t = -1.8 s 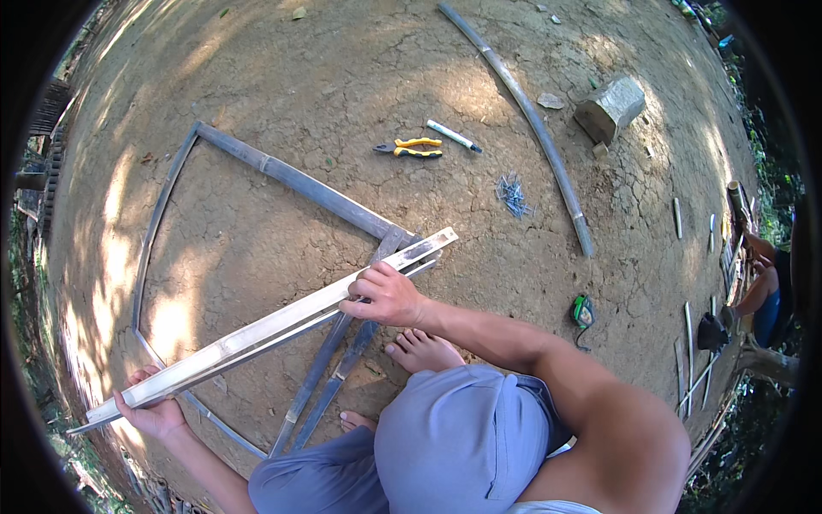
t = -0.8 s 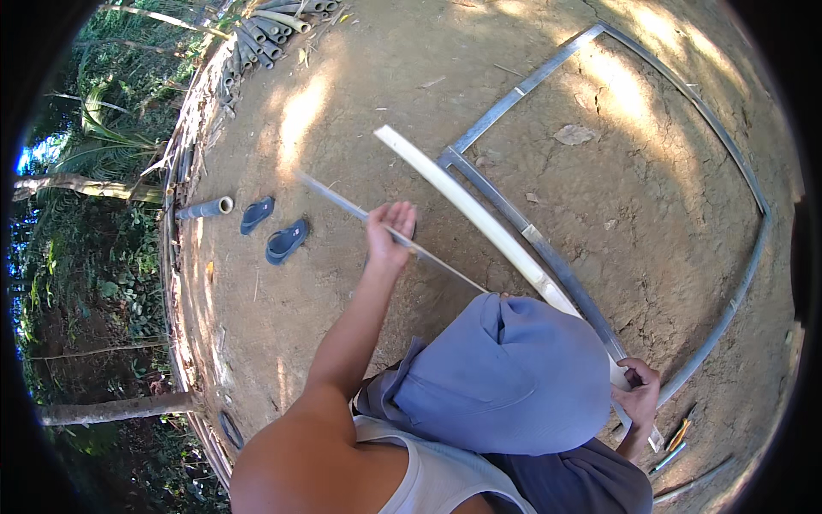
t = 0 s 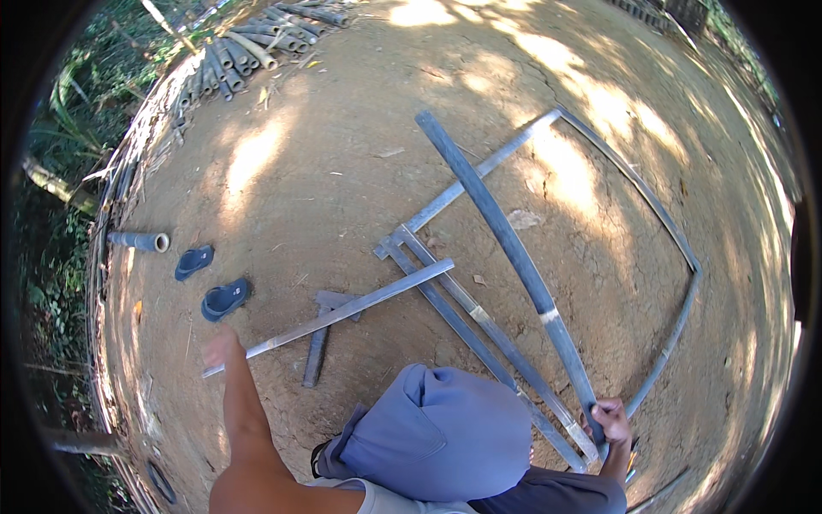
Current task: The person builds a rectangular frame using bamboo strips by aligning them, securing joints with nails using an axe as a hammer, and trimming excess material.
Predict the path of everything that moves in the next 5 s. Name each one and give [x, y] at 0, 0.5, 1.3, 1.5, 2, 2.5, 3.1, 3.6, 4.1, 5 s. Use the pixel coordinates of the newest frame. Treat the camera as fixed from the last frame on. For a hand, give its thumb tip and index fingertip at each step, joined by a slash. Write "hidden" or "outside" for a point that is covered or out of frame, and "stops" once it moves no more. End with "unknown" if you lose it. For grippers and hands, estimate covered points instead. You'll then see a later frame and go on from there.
long blue-gray bamboo strip: [520, 257] [477, 302] [495, 321] [504, 331] [530, 338] [525, 351] [522, 348] [521, 363] [526, 350] [539, 354]
long bamboo strip with pale inner face: [327, 319] [327, 319] [239, 325] [341, 232] stops
left hand: [223, 320]/[215, 333] [367, 166]/[366, 163] [362, 206]/[354, 186] [408, 210]/[399, 202] [391, 203]/[388, 202] [390, 205]/[387, 202] [386, 199]/[383, 199] [367, 193]/[367, 186] [383, 195]/[381, 195] [386, 192]/[380, 185]
right hand: [592, 410]/[582, 415] [572, 418]/[568, 426] [561, 390]/[569, 383] [564, 388]/[574, 380] [611, 436]/[613, 435] [602, 446]/[594, 448] [600, 443]/[595, 444] [594, 460]/[598, 455] [598, 443]/[595, 443] [596, 438]/[592, 438]

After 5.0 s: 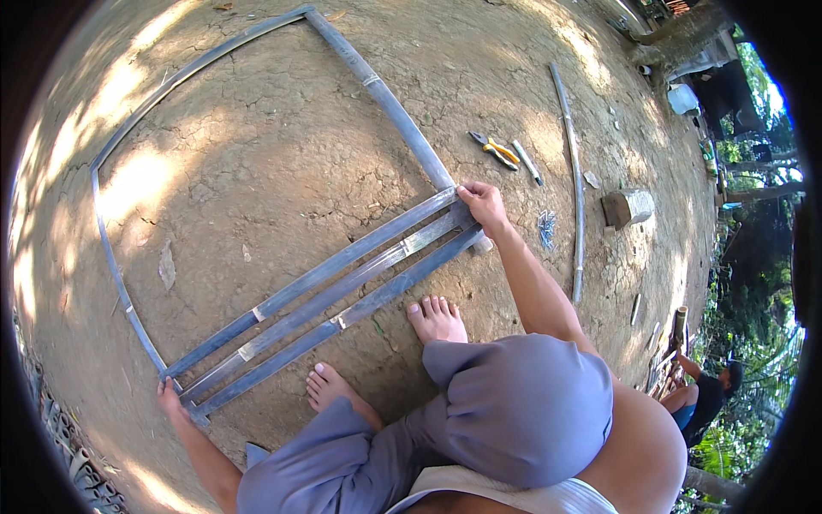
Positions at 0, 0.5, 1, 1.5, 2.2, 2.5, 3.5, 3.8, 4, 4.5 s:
long blue-gray bamboo strip: [303, 285] [320, 296] [387, 276] [409, 264] [409, 264] [409, 264] [326, 297] [333, 290] [326, 292] [320, 290]
short flat bamboo piece: [636, 310] [636, 310] [636, 310] [636, 310] [626, 320] [632, 317] [474, 210] [478, 215] [473, 219] [468, 217]
left hand: [166, 376]/[163, 377] [161, 373]/[155, 375] [214, 332]/[197, 317] [219, 318]/[208, 299] [121, 318]/[101, 285] [267, 297]/[247, 271] [438, 241]/[424, 236] [450, 229]/[443, 223] [447, 228]/[439, 226] [436, 222]/[420, 208]
right hand: [458, 189]/[457, 191] [457, 215]/[458, 214] [500, 253]/[503, 245] [501, 348]/[518, 326] [625, 324]/[631, 334] [625, 323]/[628, 329] [483, 219]/[476, 207] [487, 222]/[481, 212] [480, 224]/[473, 216] [475, 223]/[467, 212]

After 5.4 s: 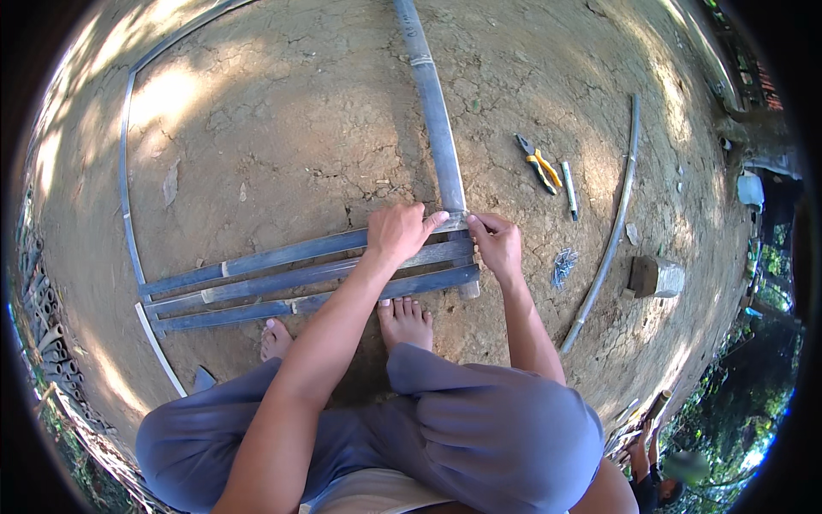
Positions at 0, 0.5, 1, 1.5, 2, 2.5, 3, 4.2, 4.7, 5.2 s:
long blue-gray bamboo strip: [289, 254] [266, 251] [267, 259] [267, 259] [267, 259] [283, 250] [285, 250] stops
short flat bamboo piece: [470, 221] [477, 218] [489, 218] [482, 216] [475, 216] stops
small axe: [203, 382] [203, 382] [203, 382] [170, 400] [333, 176] [550, 269] [493, 253] [505, 250] [522, 241] [492, 228]
left hand: [448, 217]/[412, 225] [432, 217]/[405, 209] [214, 403]/[206, 404] [179, 396]/[176, 399] [357, 201]/[346, 182] [423, 227]/[401, 218] [430, 225]/[402, 222] [431, 221]/[405, 219] [427, 210]/[406, 216] [426, 210]/[407, 220]
right hand: [470, 220]/[470, 218] [483, 208]/[482, 210] [488, 208]/[487, 209] [491, 201]/[487, 204] [323, 297]/[370, 189] [510, 304]/[532, 280] [492, 293]/[510, 265] [498, 285]/[518, 254] [502, 276]/[526, 245] [491, 271]/[509, 242]

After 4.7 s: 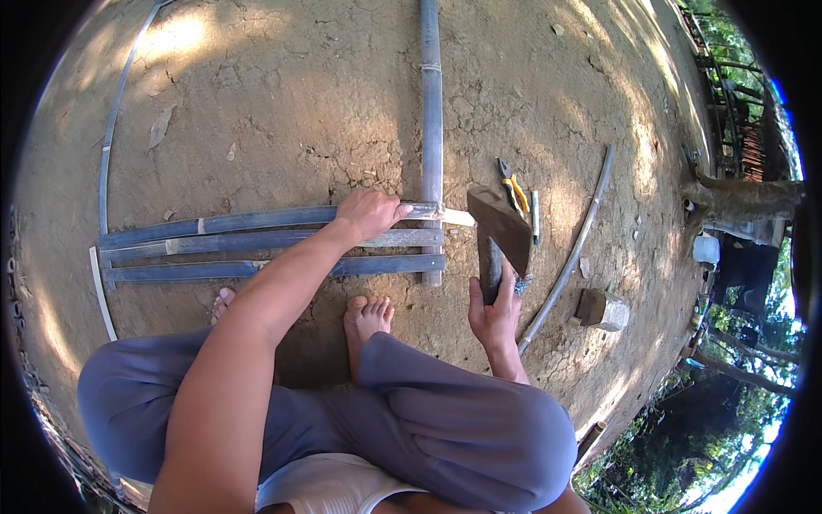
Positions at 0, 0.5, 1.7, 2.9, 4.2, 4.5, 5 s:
small axe: [495, 254] [467, 241] [494, 256] [492, 247] [488, 259] [480, 231] [489, 246]
right hand: [473, 283]/[500, 257] [461, 279]/[481, 254] [459, 233]/[459, 224] [473, 269]/[499, 253] [461, 267]/[487, 245] [465, 252]/[485, 234] [466, 265]/[492, 246]

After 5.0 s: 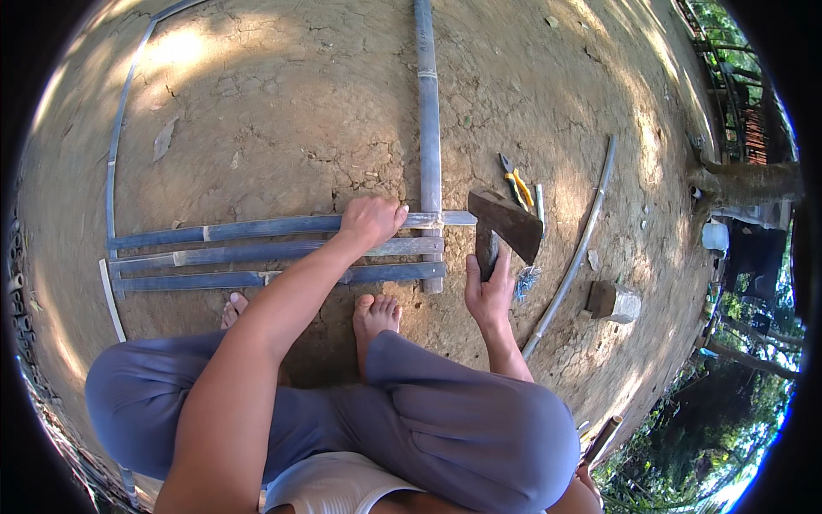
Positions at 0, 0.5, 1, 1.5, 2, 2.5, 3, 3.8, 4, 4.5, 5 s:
long blue-gray bamboo strip: [270, 227] [273, 228] [273, 228] [284, 222] [277, 226] [266, 224] [265, 225] [242, 231] [242, 231] [207, 230] [203, 230]
long bamboo strip with pale inner face: [117, 323] [117, 323] [117, 323] [117, 323] [117, 323] [117, 323] [117, 323] [117, 323] [117, 323] [162, 479] [92, 341]
short flat bamboo piece: [459, 218] [459, 218] [459, 218] [459, 218] [459, 218] [459, 218] [459, 218] [465, 212] [446, 204] [432, 215] [432, 215]
small axe: [491, 239] [493, 231] [507, 264] [499, 255] stops
left hand: [404, 208]/[388, 213] [402, 182]/[391, 155] [404, 178]/[395, 148] [431, 196]/[419, 188] [438, 189]/[425, 198] [422, 197]/[391, 213] [420, 209]/[384, 220] [364, 205]/[356, 191] [181, 243]/[179, 225] [109, 259]/[107, 255] [122, 232]/[124, 235]
right hand: [470, 259]/[494, 238] [475, 248]/[494, 230] [476, 262]/[494, 249] [496, 271]/[509, 264] [453, 218]/[435, 218] [449, 226]/[433, 221] [445, 233]/[431, 224] [477, 231]/[483, 210] [436, 205]/[439, 181] [349, 233]/[337, 207] [358, 232]/[348, 209]

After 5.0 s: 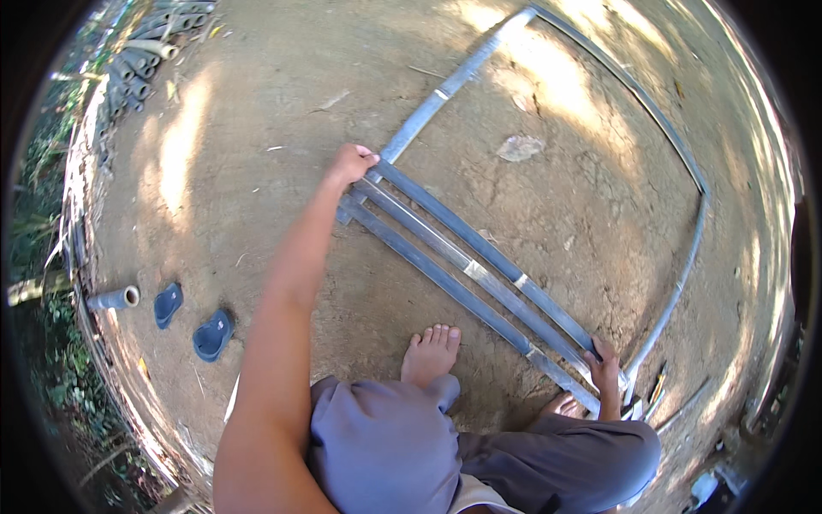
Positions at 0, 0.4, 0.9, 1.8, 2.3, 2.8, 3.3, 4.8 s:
long blue-gray bamboo strip: [501, 263] [491, 266] [481, 271] [500, 261] [471, 238] [471, 237] [401, 182] [469, 232]
short flat bamboo piece: [629, 389] [629, 389] [627, 370] [425, 175] [409, 169] [411, 171] hidden hidden
left hand: [375, 157]/[369, 159] [346, 148]/[336, 157] [333, 152]/[330, 157] [377, 156]/[376, 166] [379, 165]/[369, 172] [373, 166]/[368, 170] [371, 169]/[368, 169] [322, 135]/[301, 124]
right hand: [584, 354]/[590, 336] [632, 380]/[645, 368] [615, 386]/[628, 376] [439, 183]/[438, 180] [421, 183]/[419, 175] [424, 185]/[419, 177] [408, 193]/[409, 178] [640, 435]/[646, 430]

